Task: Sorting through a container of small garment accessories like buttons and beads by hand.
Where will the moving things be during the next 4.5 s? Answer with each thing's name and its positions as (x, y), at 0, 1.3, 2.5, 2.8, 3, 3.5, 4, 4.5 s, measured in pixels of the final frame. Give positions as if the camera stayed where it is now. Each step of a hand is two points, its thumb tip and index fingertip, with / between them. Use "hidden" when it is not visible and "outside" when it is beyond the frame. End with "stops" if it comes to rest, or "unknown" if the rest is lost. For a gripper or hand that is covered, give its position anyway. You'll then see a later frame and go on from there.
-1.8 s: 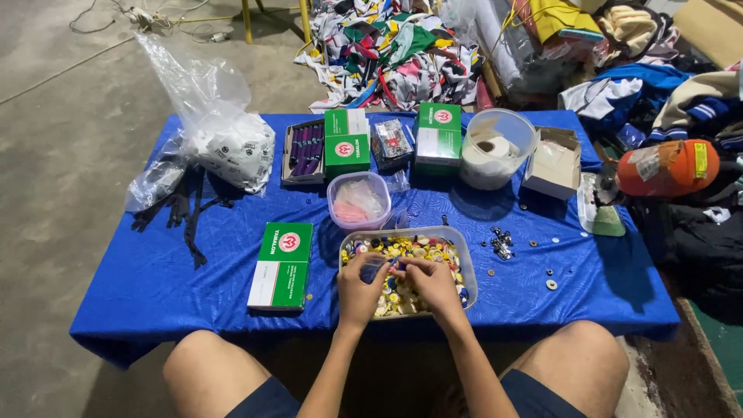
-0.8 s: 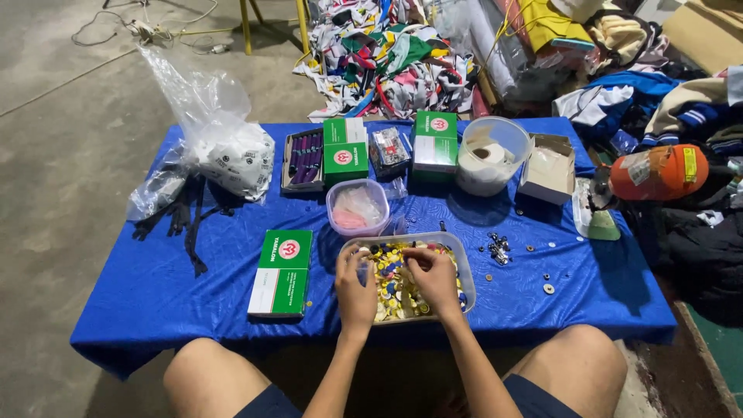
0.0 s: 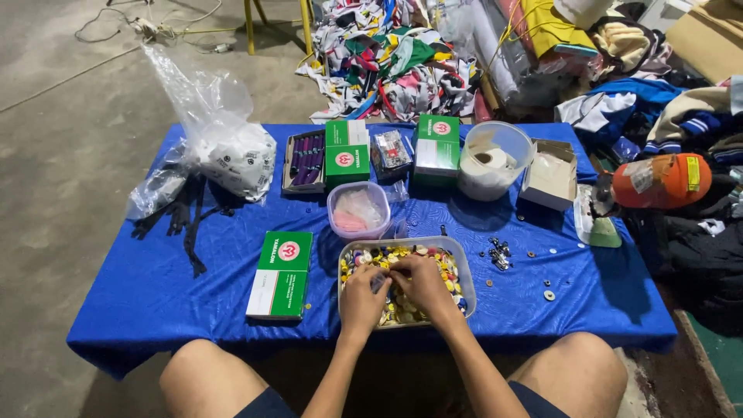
left hand: (390, 280)/(389, 274) (406, 274)/(402, 272) (397, 286)/(400, 275) (377, 266)/(380, 273) (393, 286)/(383, 284) (394, 295)/(391, 288) (389, 279)/(387, 273) (391, 280)/(391, 266)
right hand: (390, 275)/(387, 270) (411, 265)/(413, 257) (398, 281)/(387, 272) (424, 287)/(421, 282) (400, 297)/(401, 286) (403, 285)/(408, 283) (406, 280)/(407, 278) (410, 270)/(404, 258)

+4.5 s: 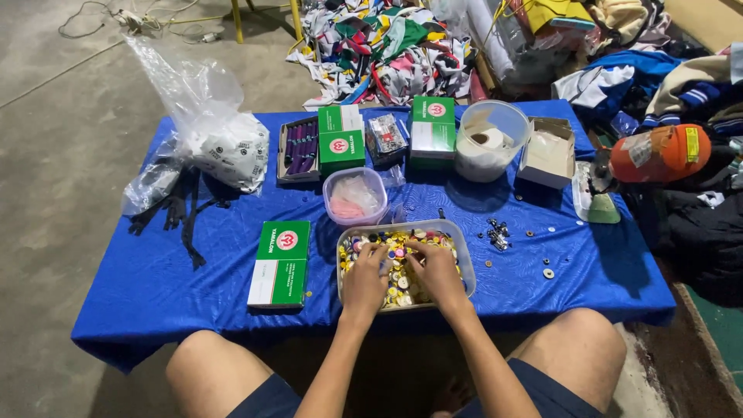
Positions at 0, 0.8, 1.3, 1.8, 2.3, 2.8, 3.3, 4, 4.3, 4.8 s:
small clear plastic bag of blue buttons: (383, 266) (383, 278) (382, 279) (389, 281) (391, 282) (388, 285) (375, 266) (359, 265) (366, 261) (375, 265)
left hand: (389, 266)/(388, 252) (400, 274)/(398, 268) (398, 275)/(398, 265) (402, 288)/(404, 261) (407, 290)/(403, 268) (397, 293)/(402, 267) (390, 258)/(379, 263) (369, 258)/(356, 256) (372, 264)/(356, 247) (385, 269)/(383, 259)
right hand: (408, 256)/(401, 244) (410, 262)/(410, 260) (401, 273)/(399, 271) (399, 276)/(396, 274) (402, 279)/(393, 271) (391, 288)/(388, 280) (429, 260)/(433, 248) (403, 266)/(397, 261) (431, 260)/(423, 246) (416, 274)/(407, 266)

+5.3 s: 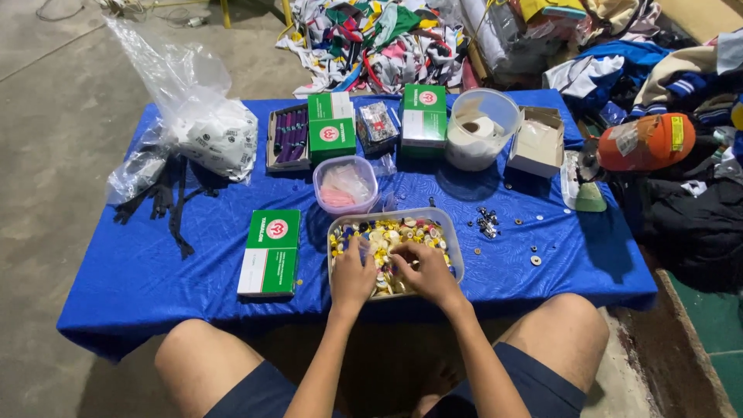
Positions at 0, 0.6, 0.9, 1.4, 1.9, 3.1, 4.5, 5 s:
small clear plastic bag of blue buttons: (363, 252) (366, 255) (378, 265) (378, 270) (374, 267) (387, 279) (371, 265) (370, 266)
left hand: (368, 257)/(368, 248) (370, 262)/(373, 246) (387, 273)/(382, 262) (389, 282)/(387, 263) (386, 274)/(388, 264) (397, 289)/(392, 278) (393, 263)/(390, 256) (386, 265)/(393, 255)
right hand: (391, 258)/(390, 254) (394, 266)/(390, 259) (389, 278)/(386, 265) (395, 273)/(391, 262) (397, 262)/(394, 256) (408, 271)/(407, 269) (391, 267)/(391, 256) (388, 266)/(389, 251)

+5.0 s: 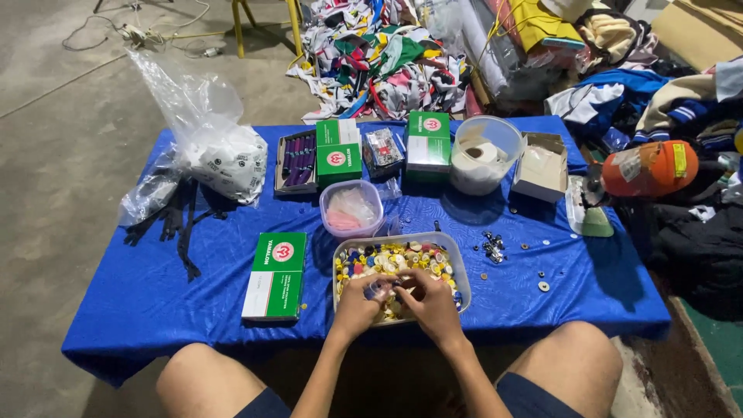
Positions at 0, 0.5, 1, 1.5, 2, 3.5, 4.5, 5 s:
small clear plastic bag of blue buttons: (376, 290) (376, 288) (374, 288) (374, 288) (374, 285) (375, 285) (365, 278) (384, 288)
left hand: (393, 290)/(399, 280) (389, 292)/(395, 274) (401, 284)/(398, 277) (401, 286)/(398, 284) (390, 280)/(395, 280) (391, 281)/(395, 272) (370, 265)/(374, 275) (395, 295)/(388, 285)
right hand: (394, 290)/(395, 276) (393, 289)/(398, 284) (389, 294)/(394, 287) (391, 295)/(397, 290) (393, 288)/(396, 276) (399, 285)/(402, 280) stops

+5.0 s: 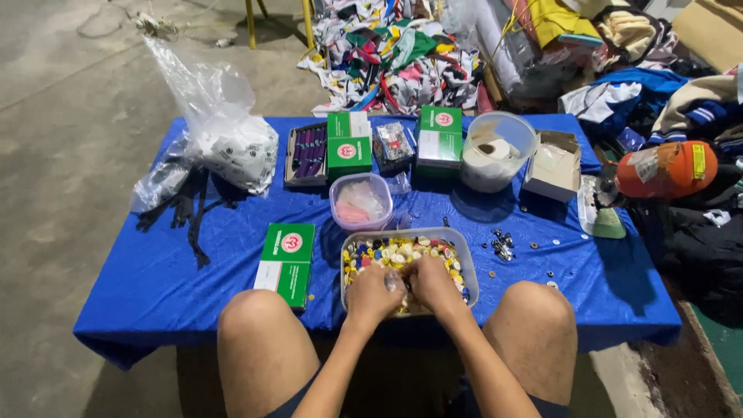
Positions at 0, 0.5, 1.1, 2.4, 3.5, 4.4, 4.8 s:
small clear plastic bag of blue buttons: (391, 282) (387, 279) (372, 270) (385, 284) (390, 284) (387, 266) (381, 279)
left hand: (402, 290)/(396, 279) (396, 277)/(397, 274) (394, 267)/(393, 259) (393, 288)/(393, 281) (387, 290)/(393, 281) (389, 264)/(391, 260) (394, 276)/(393, 273)
right hand: (409, 279)/(401, 277) (401, 280)/(399, 276) (399, 266)/(396, 258) (405, 297)/(403, 289) (411, 291)/(409, 284) (412, 289)/(408, 282) (402, 284)/(402, 280)

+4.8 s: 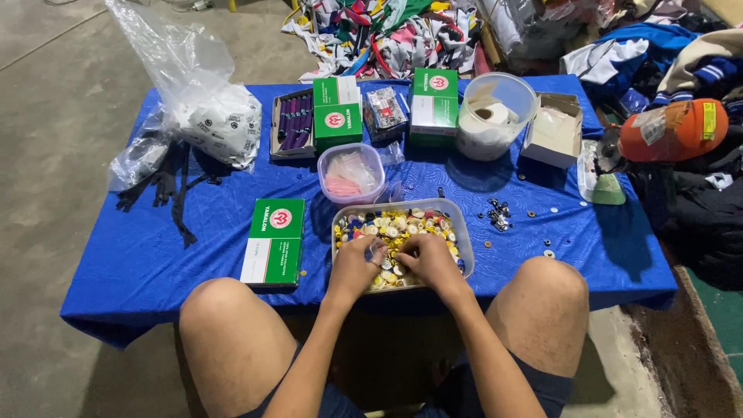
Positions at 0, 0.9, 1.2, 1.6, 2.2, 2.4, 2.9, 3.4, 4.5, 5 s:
small clear plastic bag of blue buttons: (374, 253) (362, 245) (386, 256) (382, 251) (375, 245) (375, 240) (378, 240) (393, 248) (391, 242) (374, 234)
left hand: (387, 250)/(387, 247) (379, 238)/(381, 233) (387, 257)/(391, 251) (386, 250)/(389, 249) (396, 237)/(394, 230) (395, 231)/(391, 225) (395, 227)/(396, 222) (414, 244)/(411, 218) (409, 248)/(405, 243) (372, 235)/(368, 218)
right hand: (396, 258)/(395, 253) (406, 258)/(402, 249) (403, 260)/(401, 253) (406, 252)/(407, 245) (392, 240)/(397, 231) (398, 234)/(395, 224) (406, 229)/(406, 216) (417, 239)/(410, 219) (413, 228)/(402, 215) (431, 250)/(426, 248)

